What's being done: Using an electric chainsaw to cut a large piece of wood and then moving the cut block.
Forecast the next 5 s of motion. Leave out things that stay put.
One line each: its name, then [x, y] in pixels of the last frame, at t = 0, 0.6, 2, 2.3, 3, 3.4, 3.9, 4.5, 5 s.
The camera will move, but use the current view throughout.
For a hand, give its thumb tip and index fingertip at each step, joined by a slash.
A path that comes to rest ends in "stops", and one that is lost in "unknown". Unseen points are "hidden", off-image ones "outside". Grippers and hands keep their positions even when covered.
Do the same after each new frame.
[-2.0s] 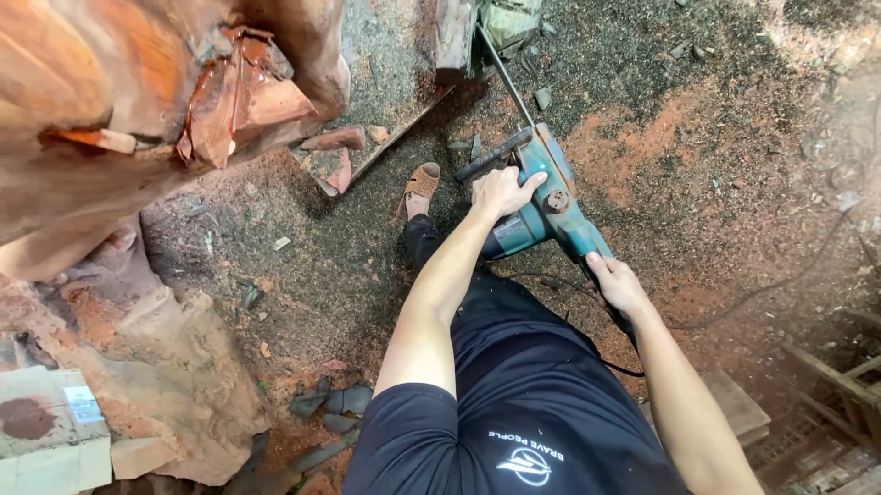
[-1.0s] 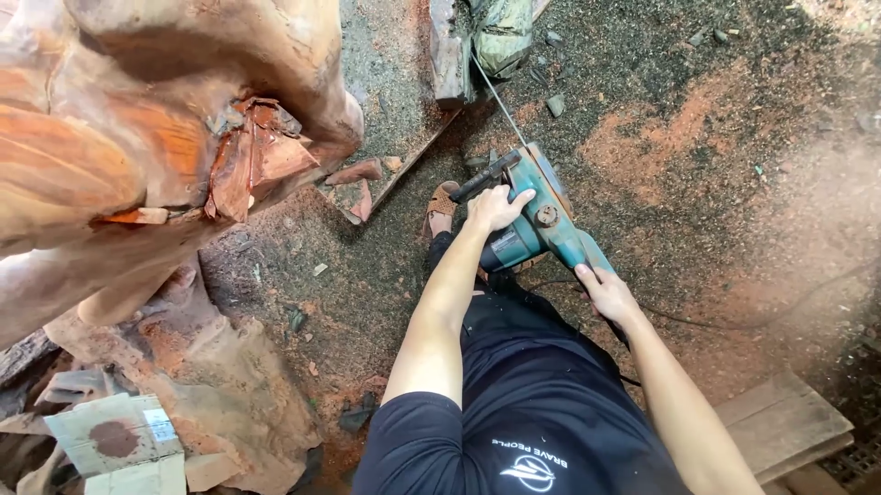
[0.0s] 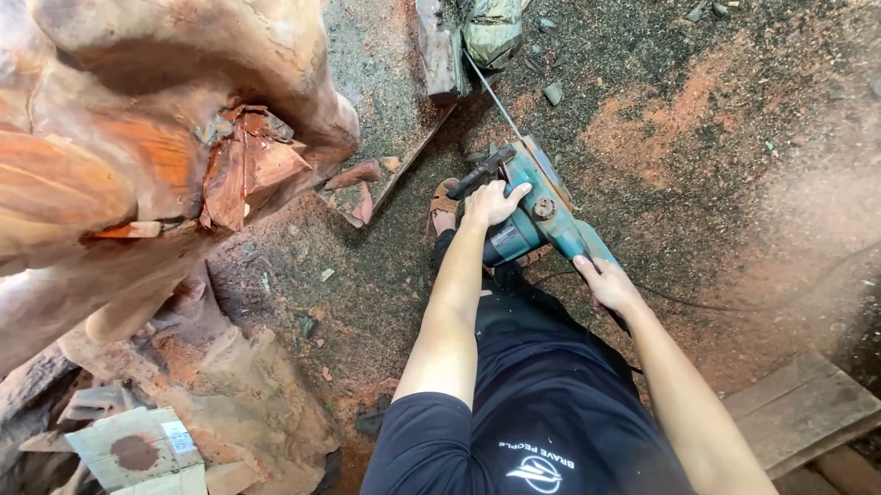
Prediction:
teal electric chainsaw: [540, 201] [540, 200] [481, 218] [479, 221] [477, 219] [479, 221] [503, 218] [520, 207] [514, 209]
left hand: [528, 184]/[508, 196] [529, 185]/[508, 197] [476, 187]/[447, 190] [477, 190]/[448, 195] [477, 185]/[451, 189] [479, 189]/[451, 195] [499, 186]/[469, 202] [520, 176]/[486, 190] [516, 179]/[481, 191]
right hand: [575, 257]/[579, 275] [575, 259]/[580, 273] [475, 276]/[481, 290] [476, 280]/[482, 291] [469, 277]/[476, 289] [470, 279]/[477, 292] [507, 283]/[515, 294] [531, 272]/[539, 284] [529, 269]/[540, 278]

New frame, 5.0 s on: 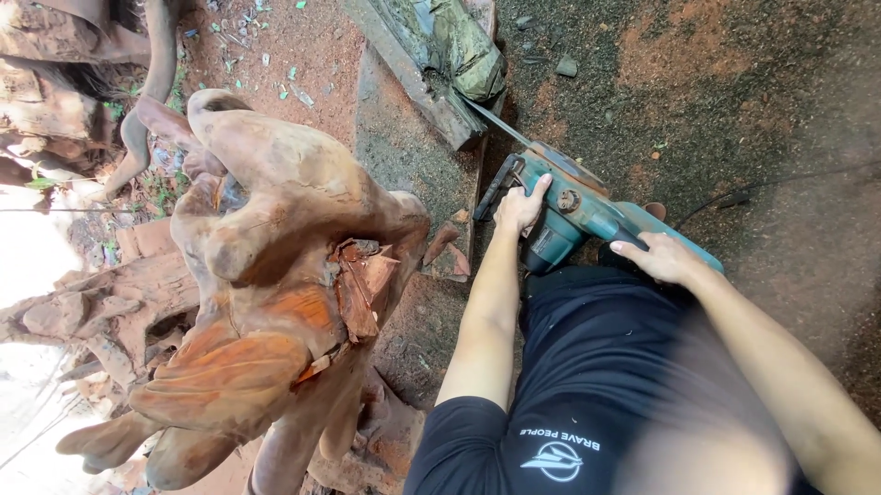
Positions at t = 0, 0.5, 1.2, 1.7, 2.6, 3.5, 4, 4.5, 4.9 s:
teal electric chainsaw: [569, 197] [566, 206] [553, 220] [520, 240] [533, 245] [548, 234] [605, 236] [721, 190] [737, 183]
left hand: [548, 175]/[530, 199] [546, 183]/[525, 203] [536, 197]/[513, 215] [493, 214]/[478, 238] [505, 217]/[491, 230] [521, 209]/[511, 225] [576, 220]/[559, 241] [760, 175]/[699, 192] [795, 178]/[716, 201]
right hand: [617, 239]/[638, 240] [603, 254]/[632, 249] [593, 277]/[608, 279] [532, 295]/[548, 301] [539, 301]/[557, 306] [569, 289]/[591, 294] [646, 297]/[658, 277] [773, 274]/[765, 247] [783, 264]/[767, 239]

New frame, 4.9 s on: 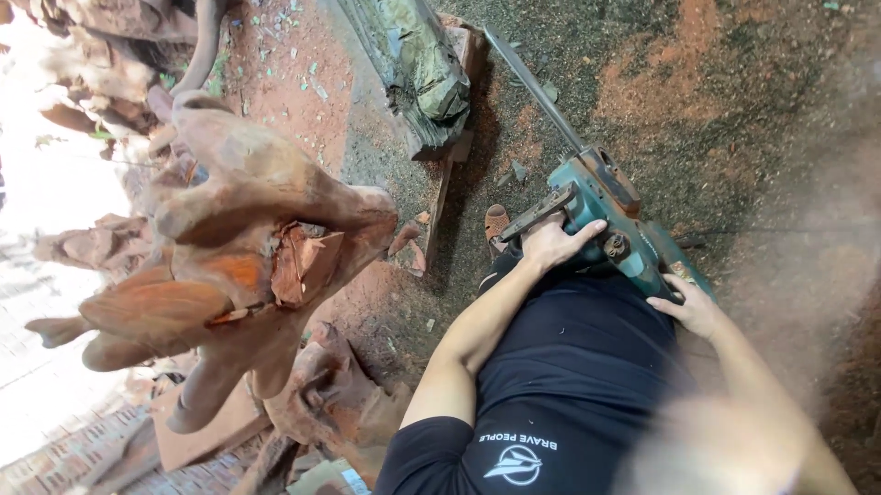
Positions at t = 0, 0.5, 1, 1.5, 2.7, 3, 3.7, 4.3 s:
teal electric chainsaw: [606, 220] [576, 201] [529, 193] [534, 175] [566, 125] [536, 128] [529, 112] [522, 111]
left hand: [603, 221]/[571, 232] [561, 211]/[540, 213] [497, 185]/[485, 209] [503, 166]/[499, 182] [521, 89]/[527, 115] [499, 118]/[493, 145] stops
right hand: [649, 299]/[651, 276] [625, 273]/[633, 249] [587, 261]/[598, 246] [582, 251]/[611, 235] [620, 198]/[649, 182] [570, 191]/[608, 178] [565, 161]/[600, 143] [551, 156]/[582, 141]

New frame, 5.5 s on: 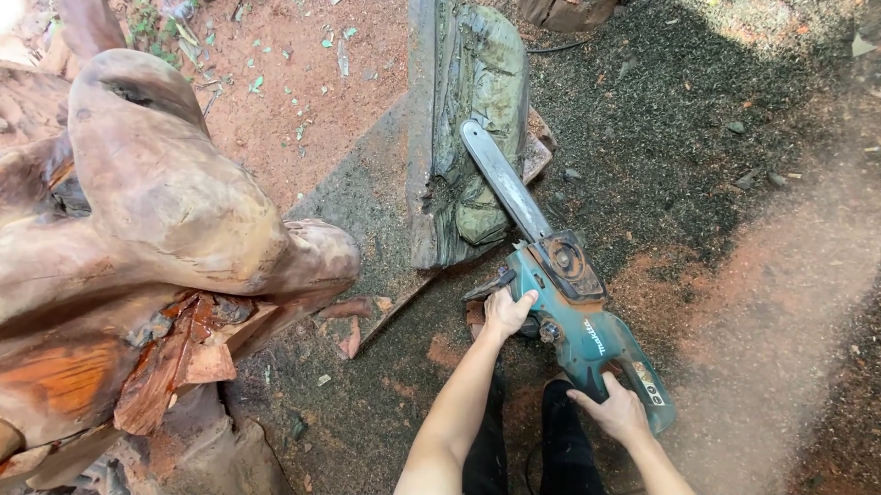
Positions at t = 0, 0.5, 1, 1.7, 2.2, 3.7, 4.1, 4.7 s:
teal electric chainsaw: [562, 302] [561, 300] [559, 300] [565, 303] [618, 343] [766, 188] [761, 186] [773, 192]
left hand: [534, 291]/[516, 308] [534, 290]/[518, 304] [532, 288]/[516, 304] [536, 292]/[517, 301] [603, 329]/[566, 347] unknown
right hand: [569, 388]/[599, 381] [569, 386]/[602, 371] [568, 385]/[594, 387] [570, 390]/[604, 372] [621, 430]/[644, 418] [735, 205]/[740, 207] [745, 204]/[756, 209] [660, 253]/[664, 256]

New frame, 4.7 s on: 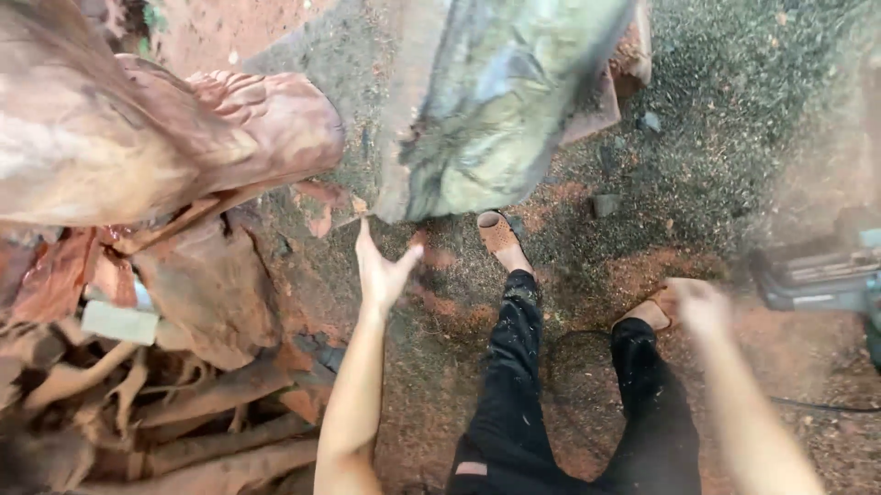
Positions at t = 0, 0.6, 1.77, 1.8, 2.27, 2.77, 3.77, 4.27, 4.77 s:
dark gray-green wood block: [502, 89] [503, 78] [534, 108] [527, 106] [531, 106] [529, 141] [481, 61] [484, 61] [474, 72]
left hand: [422, 249]/[364, 221] [425, 230]/[392, 207] [604, 265]/[609, 247] [593, 263]/[601, 246] outside [409, 46]/[390, 23] [331, 65]/[329, 81] [307, 95]/[301, 96] outside/[501, 493]
right hand: [666, 286]/[669, 288] [539, 162]/[530, 172] [689, 159]/[711, 129] [712, 163]/[736, 137] [632, 221]/[650, 204] [676, 187]/[704, 159] unknown

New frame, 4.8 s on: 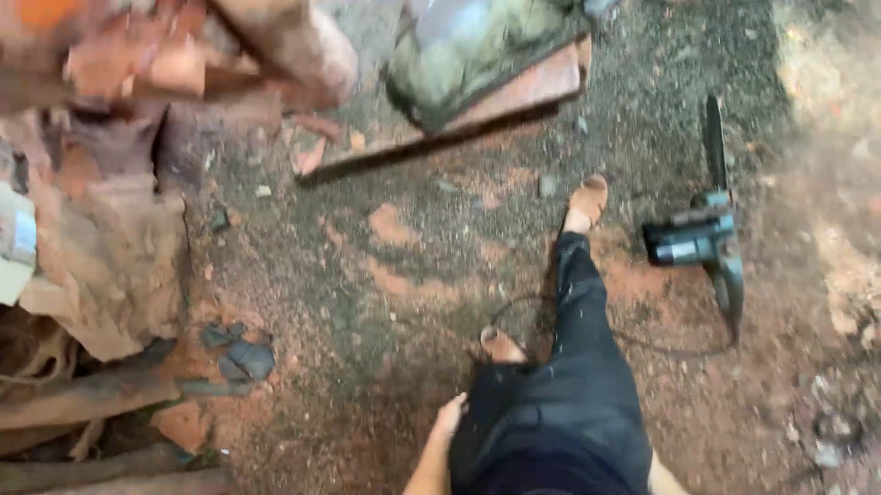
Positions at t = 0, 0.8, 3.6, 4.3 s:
dark gray-green wood block: [482, 48] [482, 48] [482, 48] [526, 27]
left hand: [479, 394]/[481, 390] [464, 447]/[464, 446] [519, 220]/[508, 225] [447, 13]/outside

